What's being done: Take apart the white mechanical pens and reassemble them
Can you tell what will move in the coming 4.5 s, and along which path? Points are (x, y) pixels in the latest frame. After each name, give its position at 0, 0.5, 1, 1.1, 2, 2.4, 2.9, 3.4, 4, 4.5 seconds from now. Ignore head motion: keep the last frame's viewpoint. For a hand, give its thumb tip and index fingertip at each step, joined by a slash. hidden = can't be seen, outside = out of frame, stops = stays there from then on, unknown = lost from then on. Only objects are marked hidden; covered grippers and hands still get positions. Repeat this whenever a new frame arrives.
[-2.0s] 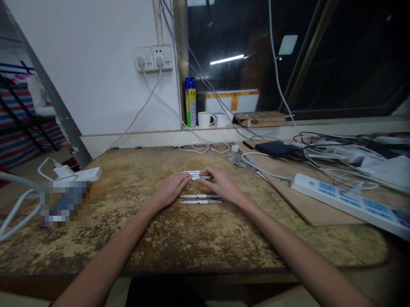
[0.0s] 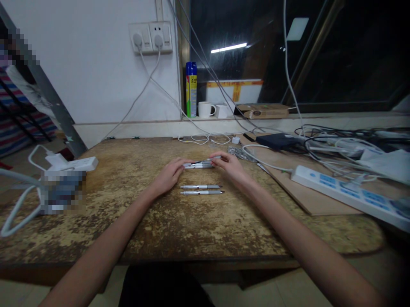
white and grey pen: (191, 163) (186, 164) (176, 160) (177, 161) (179, 164) (179, 164) (179, 164) (180, 164) (179, 161) (178, 158)
pen section with ink refill: (205, 160) (203, 162) (208, 152) (208, 153) (208, 152) stops
left hand: (185, 167)/(195, 164) (185, 167)/(195, 164) (177, 162)/(184, 157) (178, 163)/(185, 159) (181, 165)/(187, 162) (181, 166)/(187, 161) (181, 165)/(188, 162) (181, 166)/(187, 163) (181, 163)/(186, 158) (181, 159)/(185, 156)
right hand: (212, 159)/(209, 158) (207, 161)/(205, 168) (214, 153)/(213, 158) (212, 154)/(212, 155) (214, 153)/(213, 152) (213, 154)/(212, 152) (215, 152)/(212, 151) (217, 148)/(214, 153) (220, 147)/(216, 157) (220, 148)/(216, 158)

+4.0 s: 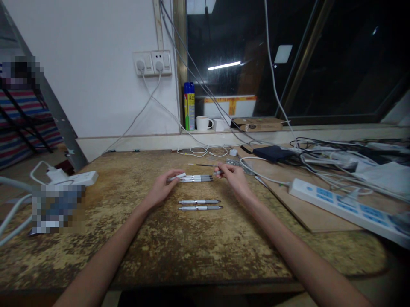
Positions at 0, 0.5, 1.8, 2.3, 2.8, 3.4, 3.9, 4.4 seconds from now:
white and grey pen: (178, 177) (177, 174) (181, 178) (184, 178) (184, 177) (190, 179) (190, 182) (191, 182)
pen section with ink refill: (209, 166) (209, 166) (204, 174) (202, 176) (205, 173) hidden hidden hidden
left hand: (181, 178)/(185, 173) (180, 175)/(184, 171) (185, 180)/(189, 176) (185, 180)/(188, 177) (183, 178)/(186, 176) (188, 181)/(191, 179) (190, 185)/(193, 181) (190, 185)/(193, 182)
right hand: (218, 163)/(214, 171) (218, 163)/(215, 173) (205, 175)/(204, 176) (205, 174)/(203, 179) (210, 171)/(208, 169) (199, 179)/(197, 176) (201, 177)/(198, 178) (199, 181)/(196, 179)

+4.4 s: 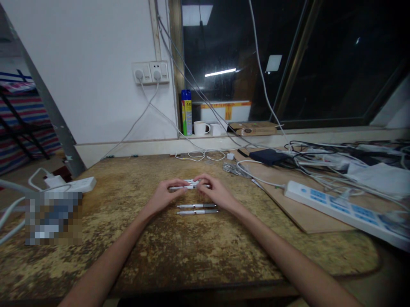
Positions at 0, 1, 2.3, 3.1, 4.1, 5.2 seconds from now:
white and grey pen: (188, 187) (189, 186) (188, 188) (188, 198) (220, 176) (220, 175)
left hand: (188, 189)/(190, 187) (188, 189)/(190, 186) (188, 190)/(190, 188) (193, 192)/(195, 194) (183, 184)/(189, 188) (184, 184)/(189, 189)
right hand: (197, 185)/(194, 183) (196, 185)/(194, 184) (196, 186)/(193, 186) (192, 184)/(190, 181) (230, 157)/(223, 166) (229, 159)/(224, 163)

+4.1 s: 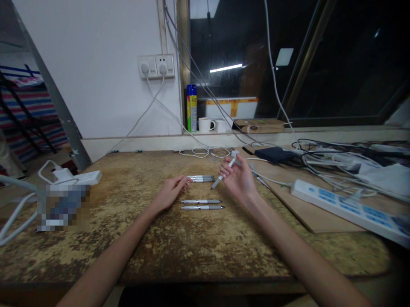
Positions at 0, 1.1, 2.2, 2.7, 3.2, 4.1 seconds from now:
white and grey pen: (225, 171) (226, 170) (199, 184) (197, 178) (198, 194) (200, 198)
left hand: (188, 179)/(194, 183) (188, 179)/(193, 184) (194, 183)/(195, 181) (187, 177)/(188, 176) (188, 194)/(188, 195) (181, 184)/(182, 182)
right hand: (236, 153)/(229, 162) (235, 155)/(230, 159) (205, 178)/(203, 183) (211, 176)/(209, 178) (212, 196)/(210, 196) (216, 181)/(214, 179)

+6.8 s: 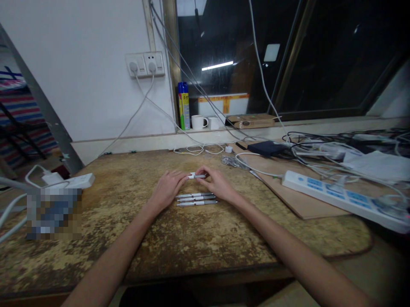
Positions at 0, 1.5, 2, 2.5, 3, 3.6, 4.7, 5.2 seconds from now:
white and grey pen: (193, 177) (188, 179) (184, 177) (182, 176) (174, 173) (174, 173) (176, 172) (177, 174)
pen section with ink refill: hidden (201, 175) (200, 171) (199, 173) (202, 166) (204, 164) stops
left hand: (188, 180)/(191, 178) (184, 175)/(185, 189) (186, 178)/(193, 175) (183, 178)/(190, 174) (180, 175)/(182, 171) stops
right hand: (196, 179)/(195, 177) (198, 180)/(200, 177) (203, 171)/(199, 171) (203, 171)/(202, 175) (207, 164)/(206, 170) (208, 164)/(207, 163) (211, 159)/(210, 172) (212, 159)/(210, 171)

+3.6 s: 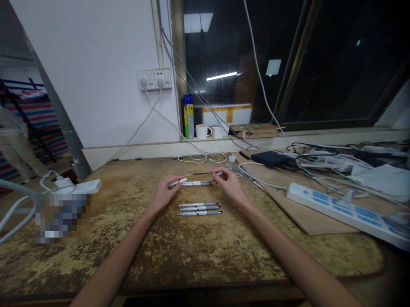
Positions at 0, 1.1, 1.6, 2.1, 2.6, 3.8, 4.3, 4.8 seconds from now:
right hand: (212, 174)/(211, 173) (215, 169)/(214, 182) (216, 169)/(214, 181) (214, 173)/(213, 177) (216, 174)/(215, 174) (207, 179)/(205, 183) (213, 177)/(211, 174) (209, 180)/(208, 177)

